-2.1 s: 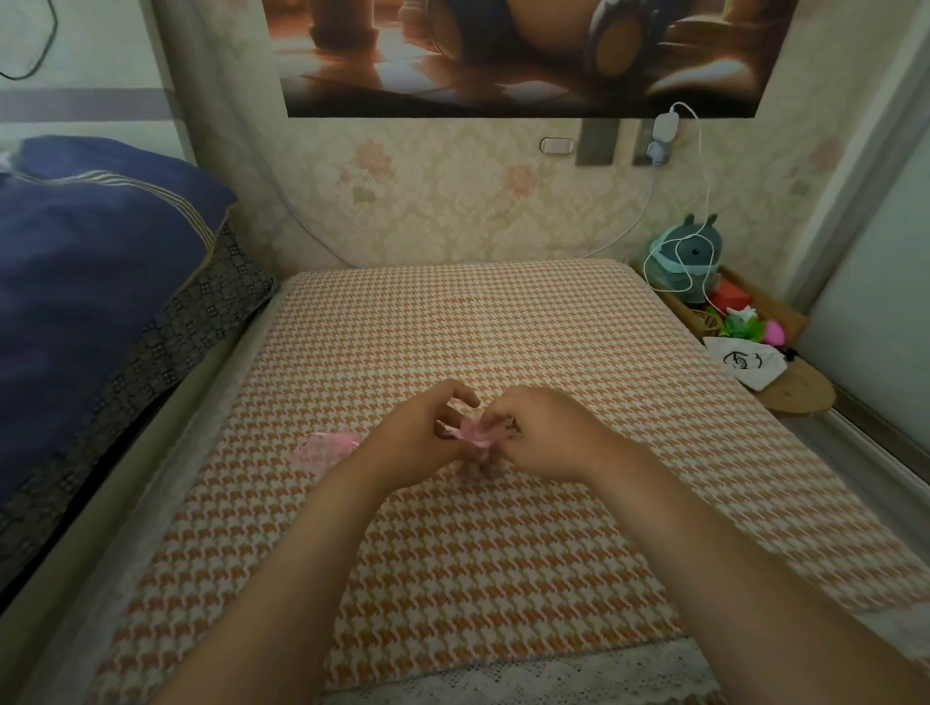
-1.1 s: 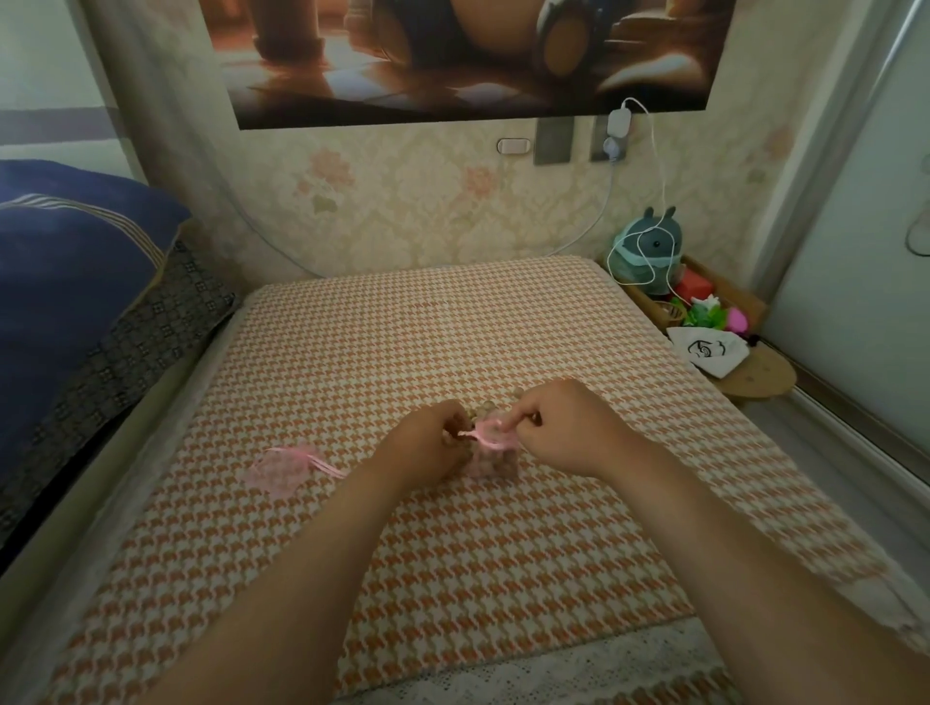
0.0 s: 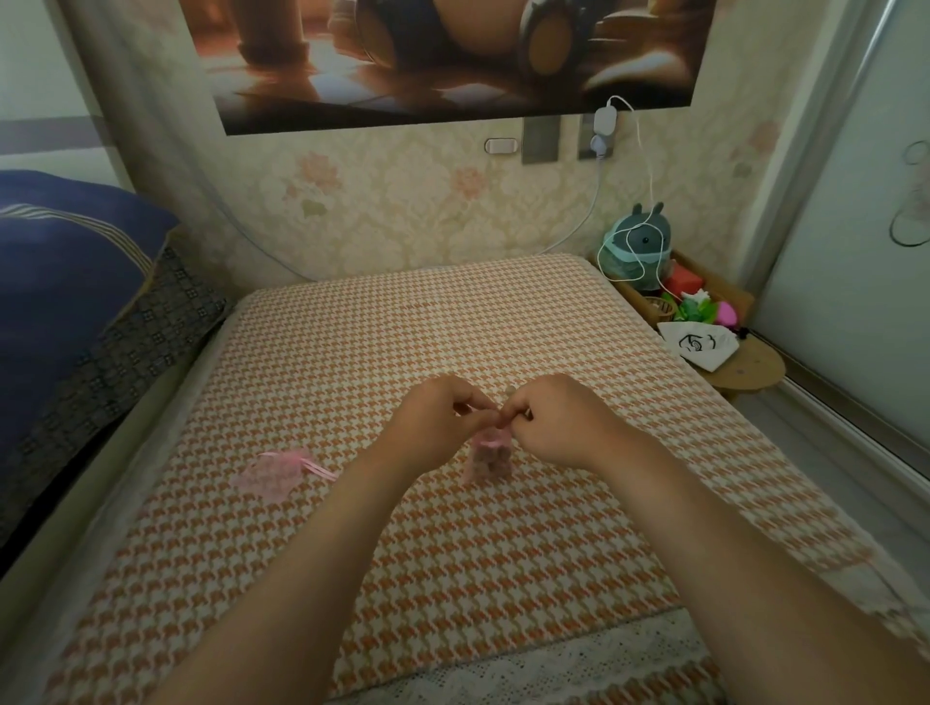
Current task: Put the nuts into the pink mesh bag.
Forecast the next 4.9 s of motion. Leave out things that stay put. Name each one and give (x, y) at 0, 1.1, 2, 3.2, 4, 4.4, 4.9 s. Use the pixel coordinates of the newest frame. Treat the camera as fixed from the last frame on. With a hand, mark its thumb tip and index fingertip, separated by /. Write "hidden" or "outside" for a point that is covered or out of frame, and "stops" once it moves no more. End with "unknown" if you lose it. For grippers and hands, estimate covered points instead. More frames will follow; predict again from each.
pink mesh drawstring bag: (490, 455) (438, 463) (433, 465) (429, 464) (432, 467) (433, 463) (427, 451)
left hand: (497, 412)/(499, 417) (424, 430)/(432, 443) (420, 429)/(439, 426) (442, 467)/(442, 441) (430, 458)/(432, 452) (402, 446)/(403, 453) (376, 424)/(378, 451)
right hand: (515, 414)/(494, 427) (495, 405)/(471, 402) (427, 426)/(429, 416) (438, 443)/(424, 441) (450, 447)/(440, 416) (463, 439)/(476, 455) (485, 422)/(485, 443)

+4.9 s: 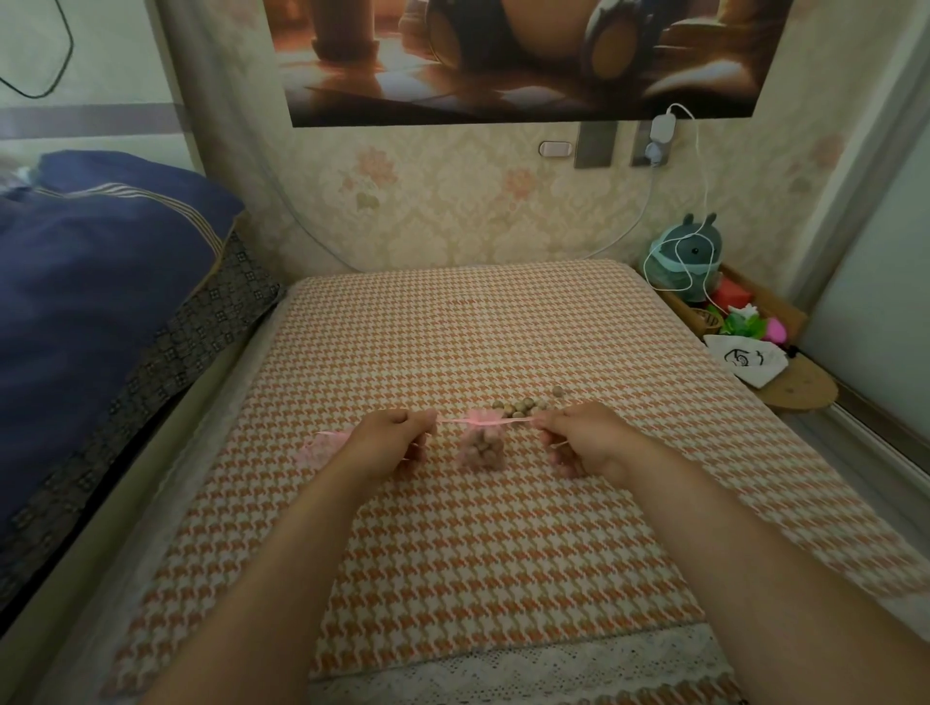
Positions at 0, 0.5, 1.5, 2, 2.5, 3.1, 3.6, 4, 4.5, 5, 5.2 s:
pink mesh drawstring bag: (481, 442) (481, 441) (500, 474) (506, 476) (503, 478) (505, 479) (488, 453) (478, 447) (479, 450) (459, 503) (453, 499)
left hand: (434, 412)/(434, 438) (428, 405)/(431, 424) (490, 430)/(490, 451) (501, 424)/(506, 443) (494, 422)/(500, 438) (493, 442)/(495, 441) (461, 428)/(477, 431) (460, 440)/(465, 435) (462, 447)/(470, 436) (442, 476)/(455, 468) (437, 469)/(443, 457)
right hand: (538, 418)/(537, 439) (537, 418)/(535, 436) (507, 417)/(499, 418) (493, 415)/(493, 424) (488, 450)/(491, 436) (497, 440)/(495, 435) (506, 434)/(502, 442) (504, 425)/(498, 431) (482, 433)/(488, 440) (456, 469)/(461, 482) (457, 462)/(456, 479)

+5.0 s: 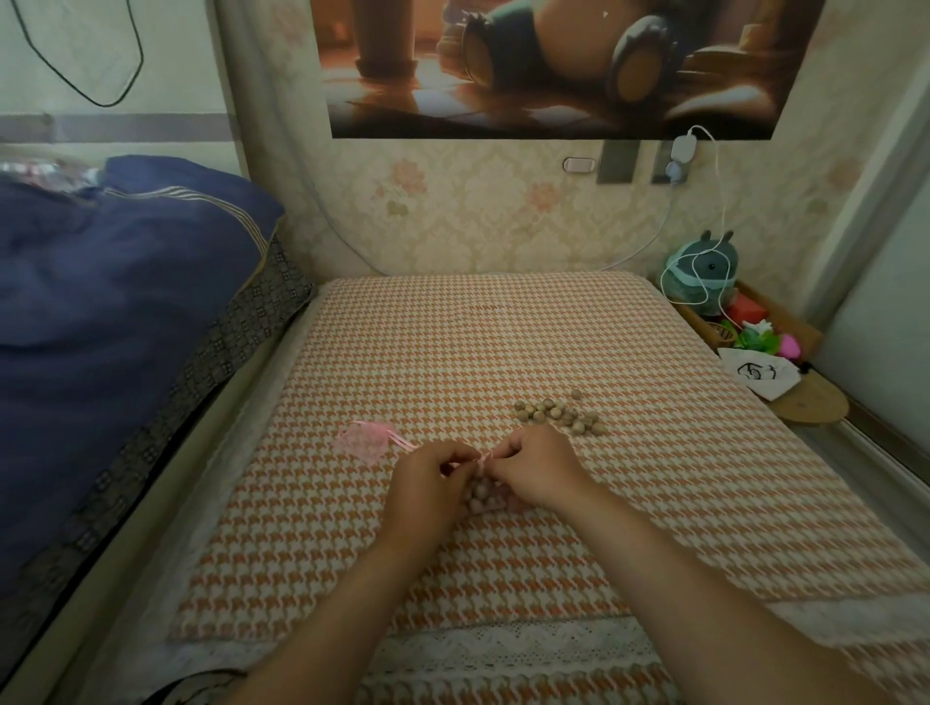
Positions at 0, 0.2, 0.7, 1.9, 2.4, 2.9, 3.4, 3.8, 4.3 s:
pink mesh drawstring bag: (485, 490) (480, 486) (488, 490) (499, 498) (503, 502) (499, 481) (494, 479) (495, 482) (498, 497)
left hand: (470, 465)/(483, 457) (465, 458)/(472, 447) (488, 451)/(481, 423) (494, 456)/(500, 459) (511, 482)/(502, 472) (496, 458)/(495, 445) (471, 454)/(475, 461) (464, 460)/(471, 465) (486, 457)/(484, 462)
right hand: (483, 459)/(488, 471) (485, 453)/(483, 467) (487, 458)/(483, 456) (507, 473)/(501, 477) (509, 465)/(509, 487) (502, 457)/(499, 474) (518, 459)/(512, 456) (516, 463)/(518, 440) (518, 471)/(519, 482)

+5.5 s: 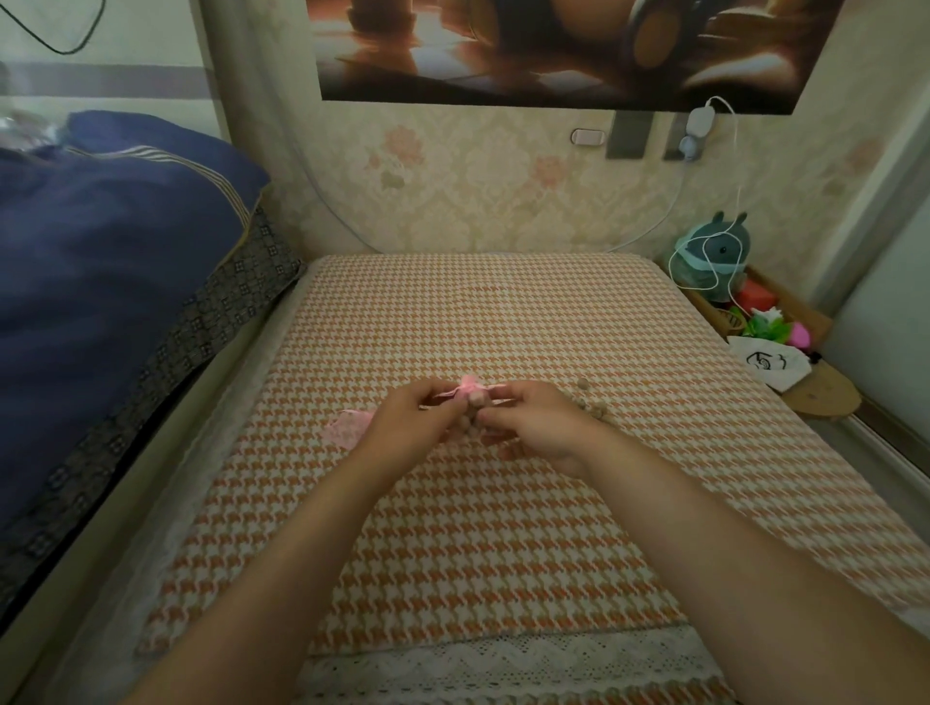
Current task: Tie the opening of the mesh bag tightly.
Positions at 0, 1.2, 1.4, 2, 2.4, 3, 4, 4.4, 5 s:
pink mesh drawstring bag: (469, 407) (414, 388) stops
pink mesh drawstring bag: (344, 430) (368, 435) (404, 445) (521, 473) (517, 464) (517, 442) (515, 447) (496, 467) (512, 478)
left hand: (468, 395)/(473, 393) (388, 453)/(386, 415) (429, 450)/(440, 414) (518, 461)/(506, 411) (509, 446)/(512, 437) (511, 410)/(508, 417) (494, 422)/(496, 433) (467, 427)/(487, 416) (475, 428)/(507, 436)
right hand: (476, 416)/(470, 403) (398, 424)/(395, 405) (423, 420)/(408, 400) (525, 444)/(513, 410) (525, 414)/(513, 415) (511, 421)/(511, 428) (509, 417)/(493, 429) (500, 436)/(501, 437) (509, 446)/(514, 448)

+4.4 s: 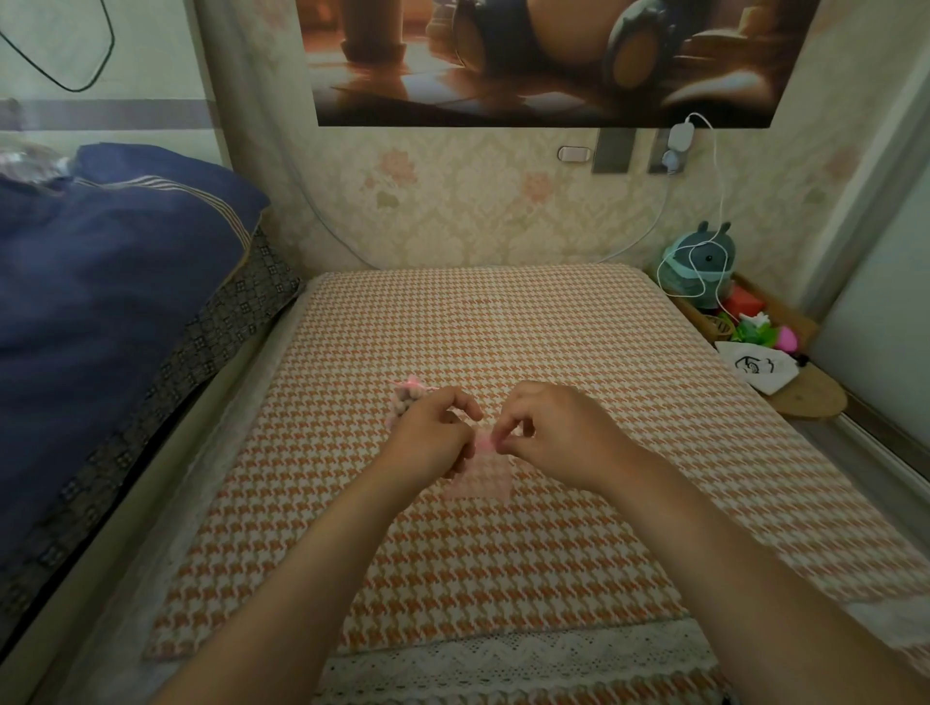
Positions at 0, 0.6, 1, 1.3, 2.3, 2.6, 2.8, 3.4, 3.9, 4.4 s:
pink mesh drawstring bag: (481, 470) (495, 479) (498, 494) (484, 497) (491, 484) (504, 457) (508, 432) (533, 422) (538, 432) (541, 440)
left hand: (458, 435)/(476, 423) (465, 435)/(496, 443) (480, 455)/(492, 461) (491, 464)/(491, 463) (492, 440)/(465, 467) (496, 423)/(497, 439) (495, 403)/(508, 414) (506, 405)/(515, 406) (511, 410)/(519, 410) (528, 417)/(535, 413)
right hand: (489, 442)/(490, 444) (497, 451)/(502, 454) (498, 459)/(501, 461) (493, 479)/(492, 467) (503, 482)/(506, 473) (519, 461)/(501, 428) (567, 416)/(546, 402) (576, 426)/(564, 419) (551, 391)/(547, 382) (527, 407)/(523, 402)

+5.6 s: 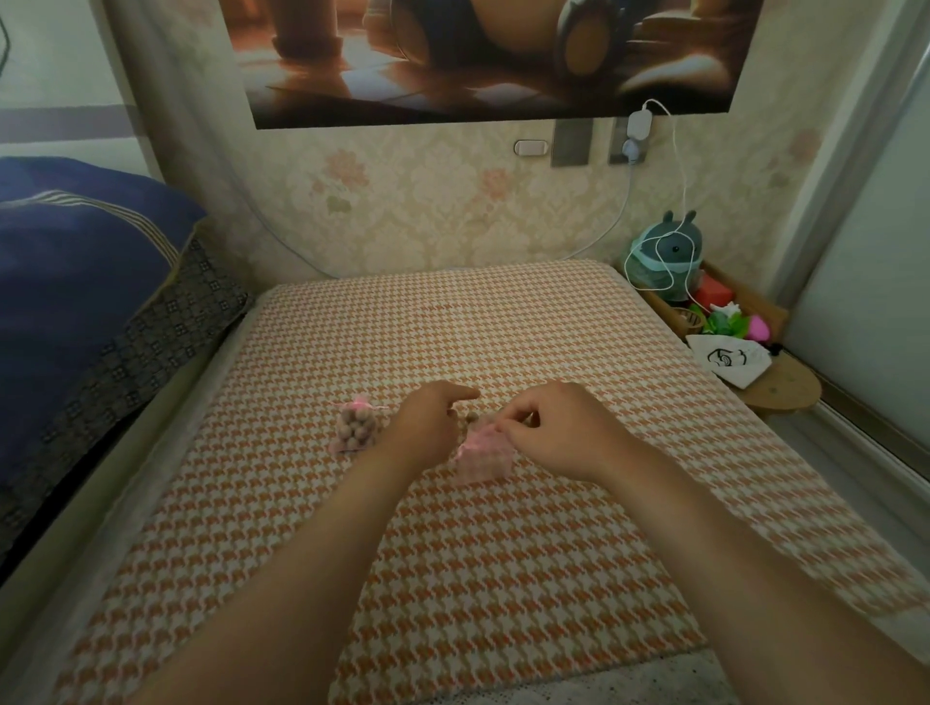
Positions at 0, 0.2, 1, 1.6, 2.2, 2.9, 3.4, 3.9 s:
pink mesh drawstring bag: (485, 454) (483, 453) (479, 460) (467, 449) (439, 444) (434, 449) (431, 454) (447, 462)
left hand: (446, 409)/(472, 393) (465, 429)/(488, 415) (491, 425)/(489, 416) (458, 419)/(467, 421) (422, 421)/(439, 418) (422, 426)/(436, 420) (422, 424)/(437, 418) (426, 423)/(444, 419)
right hand: (500, 418)/(494, 434) (499, 415)/(487, 429) (495, 419)/(482, 431) (503, 399)/(483, 401) (476, 425)/(475, 427) (482, 429)/(478, 426) (424, 411)/(425, 407) (461, 421)/(443, 428)

